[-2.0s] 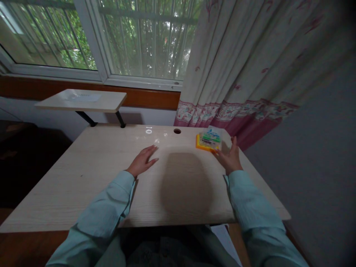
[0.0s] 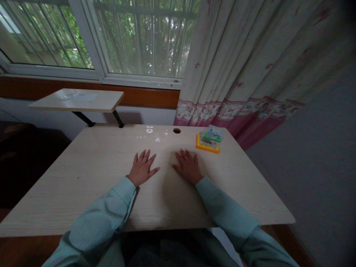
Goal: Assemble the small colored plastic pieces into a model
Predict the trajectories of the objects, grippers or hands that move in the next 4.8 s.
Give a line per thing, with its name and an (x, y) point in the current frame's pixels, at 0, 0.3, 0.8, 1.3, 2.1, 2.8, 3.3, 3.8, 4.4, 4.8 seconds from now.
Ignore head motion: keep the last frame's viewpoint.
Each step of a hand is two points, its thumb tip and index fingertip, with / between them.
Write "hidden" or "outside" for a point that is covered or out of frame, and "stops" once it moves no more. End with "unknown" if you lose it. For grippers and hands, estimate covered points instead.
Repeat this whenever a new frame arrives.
small clear plastic box: (214, 131) (214, 131) (214, 131) (214, 131) (214, 131) (214, 131) (215, 131) (181, 145) (157, 158) (156, 158)
bunch of small blue plastic pieces: hidden hidden hidden hidden hidden hidden hidden (182, 146) (158, 160) (157, 160)

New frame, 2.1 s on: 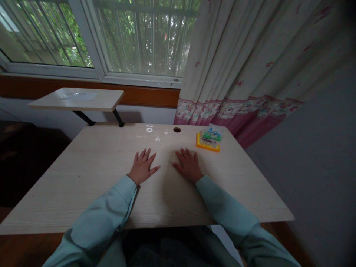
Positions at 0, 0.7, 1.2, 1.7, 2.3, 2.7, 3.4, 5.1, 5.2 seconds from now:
small clear plastic box: (214, 129) (214, 130) (215, 129) (181, 143) (158, 157) (156, 156) (158, 157) (121, 146) (121, 146)
bunch of small blue plastic pieces: hidden hidden hidden (183, 144) (159, 158) (157, 158) (158, 160) (116, 148) (116, 148)
left hand: (158, 167)/(156, 154) (155, 162)/(156, 156) (154, 162)/(156, 157) (156, 160)/(157, 150) (156, 162)/(156, 150) (156, 159)/(157, 152) (154, 158)/(157, 151) (111, 146)/(113, 145) (111, 147)/(113, 144)
right hand: (174, 163)/(177, 152) (210, 137)/(216, 121) (212, 134)/(214, 125) (181, 147)/(181, 135) (159, 162)/(159, 154) (160, 162)/(158, 156) (161, 157)/(161, 154) unknown

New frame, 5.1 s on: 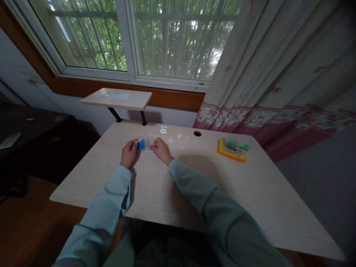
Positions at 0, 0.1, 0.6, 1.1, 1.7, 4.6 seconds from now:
small clear plastic box: (146, 143) (146, 143) (146, 143) (145, 142) (146, 144) (128, 138)
left hand: (138, 143)/(139, 141) (137, 143)/(138, 141) (139, 145)/(140, 142) (140, 147)/(140, 142) (140, 147)/(141, 143) (122, 142)/(117, 143)

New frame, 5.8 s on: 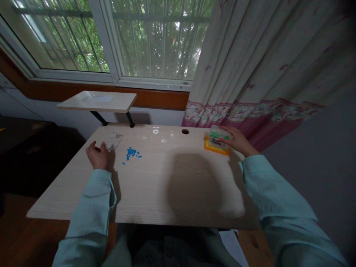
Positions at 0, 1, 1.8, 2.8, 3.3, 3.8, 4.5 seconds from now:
larger clear hinged plastic box: (220, 135) (153, 153) (150, 152) (155, 153) (154, 150) (147, 145) (139, 147)
bunch of small green plastic pieces: (219, 136) (153, 156) (149, 154) (155, 156) (153, 151) (143, 146) (135, 147)
left hand: (103, 143)/(96, 140) (153, 161)/(149, 143) (153, 157)/(149, 144) (154, 163)/(151, 144) (146, 151)/(147, 144) (135, 145)/(137, 142) (127, 142)/(129, 138)
right hand: (217, 139)/(218, 127) (154, 162)/(152, 149) (156, 157)/(152, 153) (158, 148)/(159, 150) (162, 135)/(161, 140) (158, 133)/(156, 139) (145, 148)/(142, 149)

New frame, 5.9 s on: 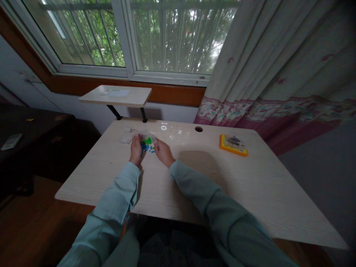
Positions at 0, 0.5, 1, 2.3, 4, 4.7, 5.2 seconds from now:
larger clear hinged plastic box: (147, 139) (145, 139) (147, 139) (150, 136) (115, 146) (118, 146) (120, 146)
right hand: (156, 145)/(152, 138) (156, 146)/(151, 138) (158, 147)/(152, 138) (159, 137)/(158, 136) (239, 134)/(237, 128) (248, 140)/(246, 134) (237, 145)/(241, 136)

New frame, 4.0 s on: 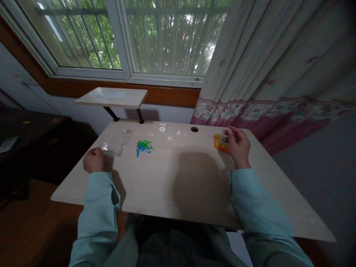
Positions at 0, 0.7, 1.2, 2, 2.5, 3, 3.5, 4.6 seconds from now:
clear box of dark pieces: (225, 139) (225, 139) (230, 140) (206, 138) (164, 140) (159, 138) stops
right hand: (232, 133)/(229, 127) (241, 139)/(239, 133) (231, 144)/(235, 136) (207, 142)/(208, 133) (163, 143)/(165, 136) (158, 141)/(161, 135) stops

